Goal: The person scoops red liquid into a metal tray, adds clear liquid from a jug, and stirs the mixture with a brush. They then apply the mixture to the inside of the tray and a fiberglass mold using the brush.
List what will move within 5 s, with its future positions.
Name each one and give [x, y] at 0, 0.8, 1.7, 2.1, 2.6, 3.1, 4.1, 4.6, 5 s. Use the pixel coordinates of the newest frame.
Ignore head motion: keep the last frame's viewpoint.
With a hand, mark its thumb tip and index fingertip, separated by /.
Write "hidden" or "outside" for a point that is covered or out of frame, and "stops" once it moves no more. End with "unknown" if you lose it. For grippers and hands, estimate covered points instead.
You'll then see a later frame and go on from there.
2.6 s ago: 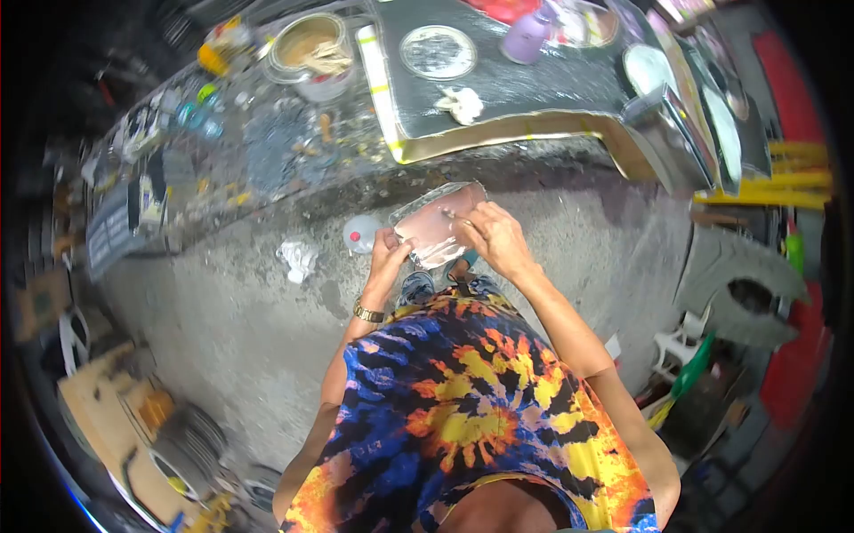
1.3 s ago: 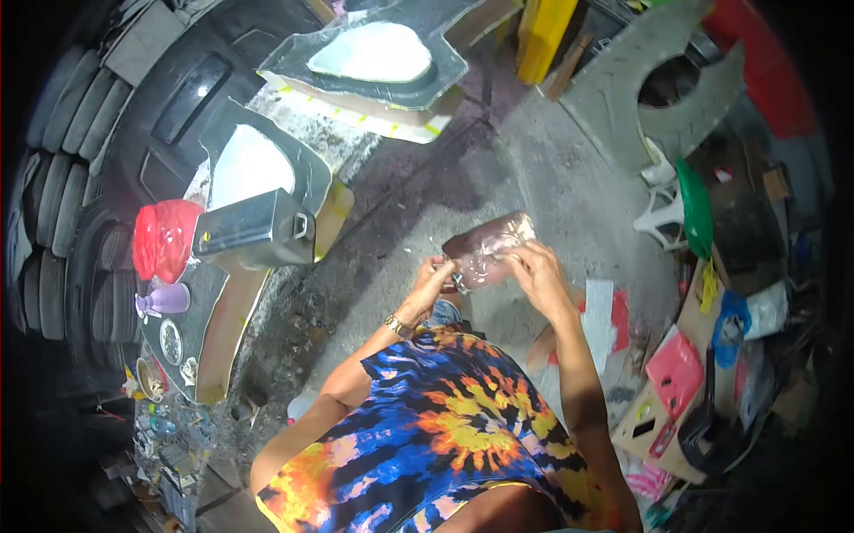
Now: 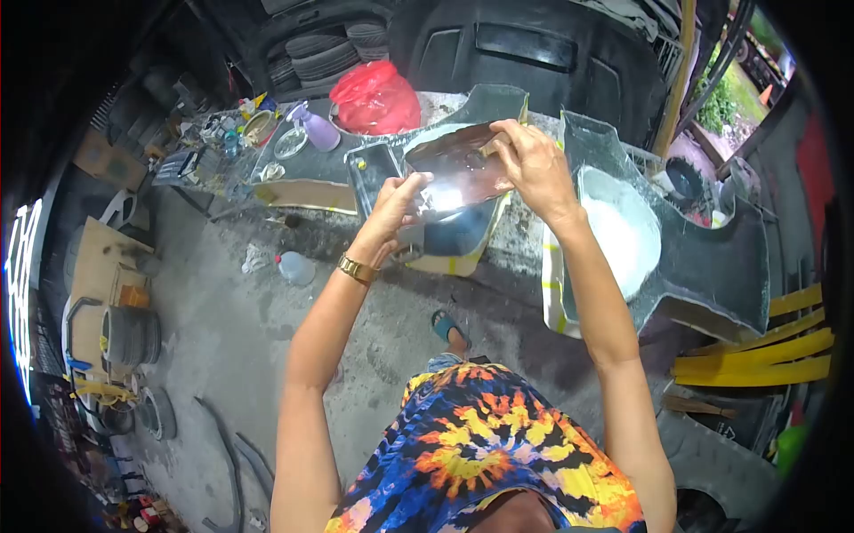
shiny metal tray: [458, 168] [433, 114] [443, 152] [443, 154] [439, 158] [440, 158] [439, 157] [432, 149] [427, 145]
small wooden-handled paintbrush: [490, 149] [444, 99] [448, 134] [445, 133] [435, 124] [439, 129] [437, 128] [430, 117] [444, 108]
left hand: [427, 176]/[415, 186] [421, 127]/[415, 143] [441, 166]/[437, 186] [441, 168]/[436, 186] [439, 172]/[431, 189] [438, 176]/[432, 188] [438, 173]/[432, 188] [430, 169]/[427, 182] [424, 169]/[425, 178]
right hand: [497, 145]/[498, 132] [454, 98]/[452, 93] [453, 130]/[451, 129] [452, 132]/[451, 132] [453, 131]/[447, 132] [455, 124]/[450, 124] [452, 123]/[444, 121] [442, 115]/[435, 112] [458, 93]/[452, 95]

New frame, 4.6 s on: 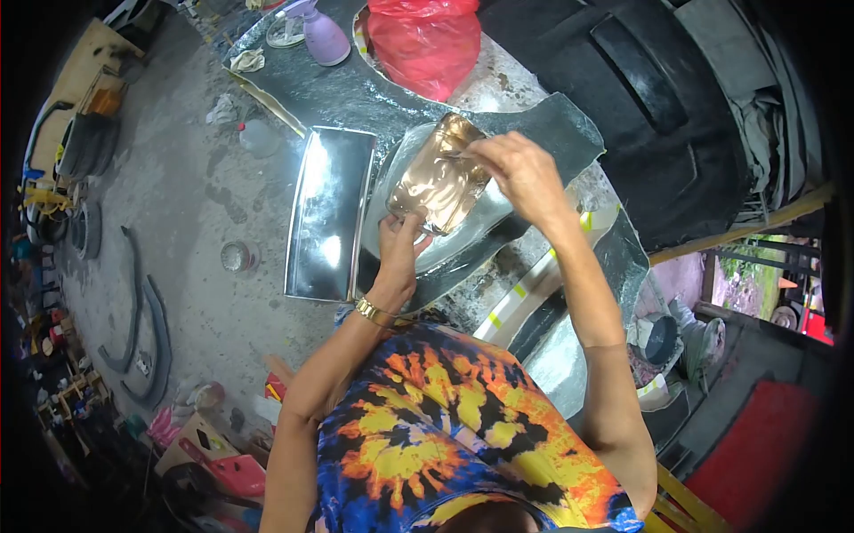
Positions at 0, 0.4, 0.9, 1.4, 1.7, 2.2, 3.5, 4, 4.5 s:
shiny metal tray: [440, 175] [437, 164] [433, 163] [431, 161] [429, 161] [430, 170] [429, 160] [451, 168] [466, 174]
small wooden-handled paintbrush: [462, 156] [490, 161] [531, 169] [497, 216] [501, 211] [546, 159] [530, 171] [515, 164] [536, 175]
left hand: [417, 211]/[407, 210] [411, 203]/[409, 205] [416, 198]/[412, 200] [410, 199]/[411, 206] [407, 198]/[415, 207] [406, 209]/[418, 206] [402, 206]/[409, 201] [421, 215]/[420, 203] [431, 216]/[429, 205]
right hand: [480, 167]/[475, 154] [527, 158]/[517, 148] [569, 167]/[561, 161] [506, 213]/[503, 210] [530, 210]/[521, 203] [569, 166]/[565, 161] [522, 177]/[521, 173] [511, 167]/[508, 164] [528, 177]/[531, 175]

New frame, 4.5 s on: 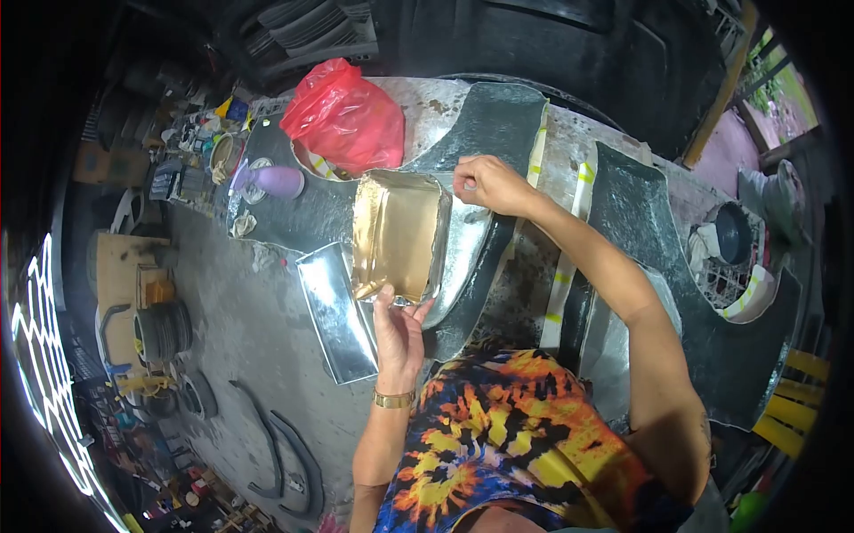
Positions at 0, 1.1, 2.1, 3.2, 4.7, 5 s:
shiny metal tray: [399, 236] [390, 251] [419, 235] [404, 247] [424, 248] [416, 253]
small wooden-handled paintbrush: [468, 187] hidden [424, 181] [395, 197] [364, 233] [364, 224]
left hand: [382, 289]/[393, 274] [378, 302]/[386, 290] [411, 279]/[409, 283] [405, 272]/[411, 273] [420, 269]/[424, 270] [415, 266]/[420, 267]
right hand: [462, 194]/[464, 191] [465, 211]/[469, 209] [441, 173]/[434, 167] [398, 198]/[395, 196] [366, 229]/[369, 221] [361, 230]/[363, 225]

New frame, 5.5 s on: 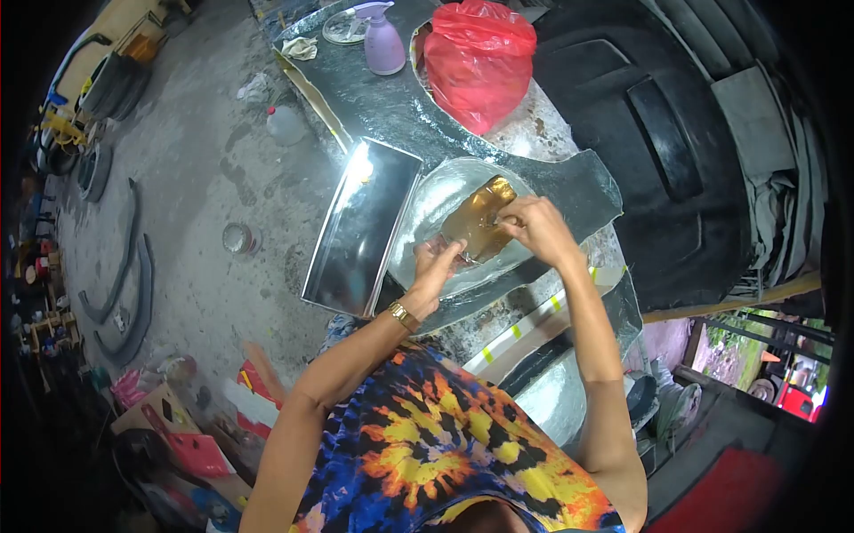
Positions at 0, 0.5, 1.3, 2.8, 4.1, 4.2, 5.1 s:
small wooden-handled paintbrush: [500, 221] [460, 183] [495, 221] [473, 188] [509, 221] [526, 208] [501, 222]
right hand: [505, 225]/[505, 215] [461, 186]/[461, 179] [500, 227]/[499, 216] [487, 189]/[484, 182] [512, 225]/[514, 218] [527, 209]/[526, 205] [508, 222]/[508, 217]

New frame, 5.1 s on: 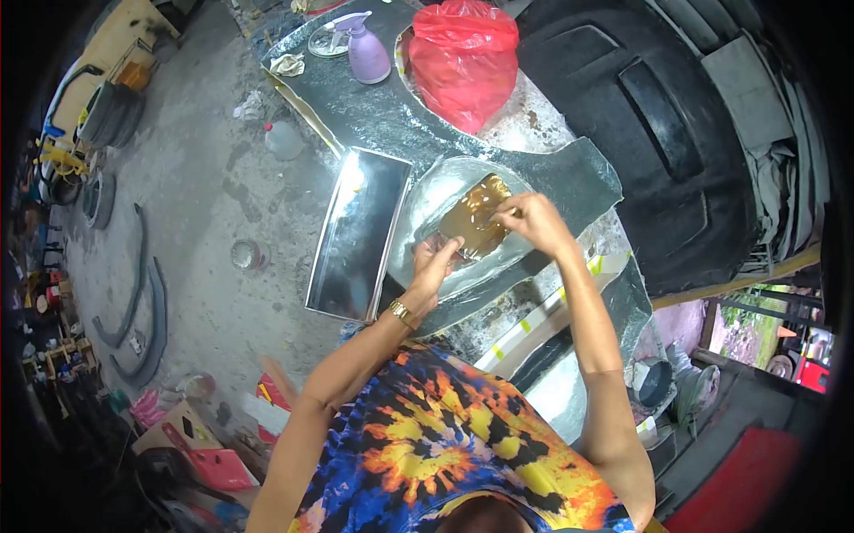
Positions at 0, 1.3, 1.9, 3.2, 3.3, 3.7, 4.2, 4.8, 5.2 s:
shiny metal tray: [472, 220] [476, 233] [476, 234] [476, 233] [476, 231] [479, 221] [474, 233] [487, 226] [494, 223]
small wooden-handled paintbrush: [496, 217] [424, 205] [463, 192] [451, 187] [446, 169] [503, 217] [448, 187] [436, 194] [429, 198]
right hand: [502, 217]/[503, 212] [425, 208]/[422, 197] [480, 194]/[482, 186] [446, 192]/[449, 185] [446, 175]/[449, 169] [508, 219]/[510, 213] [454, 187]/[453, 181] [428, 251]/[425, 239] [429, 207]/[426, 197]

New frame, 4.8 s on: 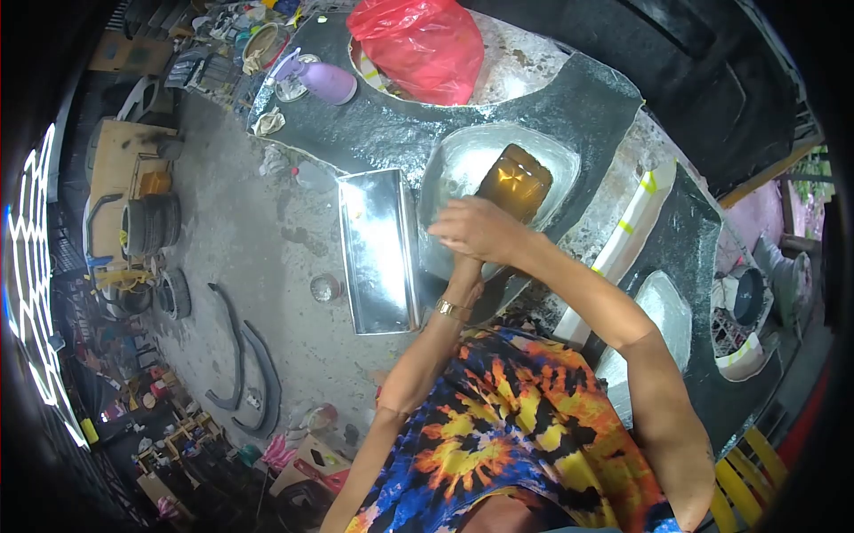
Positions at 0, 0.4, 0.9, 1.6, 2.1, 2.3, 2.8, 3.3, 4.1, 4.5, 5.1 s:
shiny metal tray: [508, 191] [511, 186] [503, 206] [499, 198] [497, 201] [499, 202] [503, 199] [497, 194] [490, 201] stops
small wooden-handled paintbrush: [439, 182] [438, 187] [462, 182] [451, 175] [439, 166] [454, 169] [438, 180] [518, 160] [464, 135] [508, 181] [456, 147]
right hand: [446, 244]/[439, 234] [441, 196]/[435, 188] [473, 180]/[472, 171] [465, 167]/[463, 155] [439, 169]/[439, 160] [452, 171]/[454, 165] [439, 187]/[436, 178] [519, 162]/[522, 155] [470, 134]/[470, 131] [513, 181]/[517, 171] [462, 149]/[459, 138]

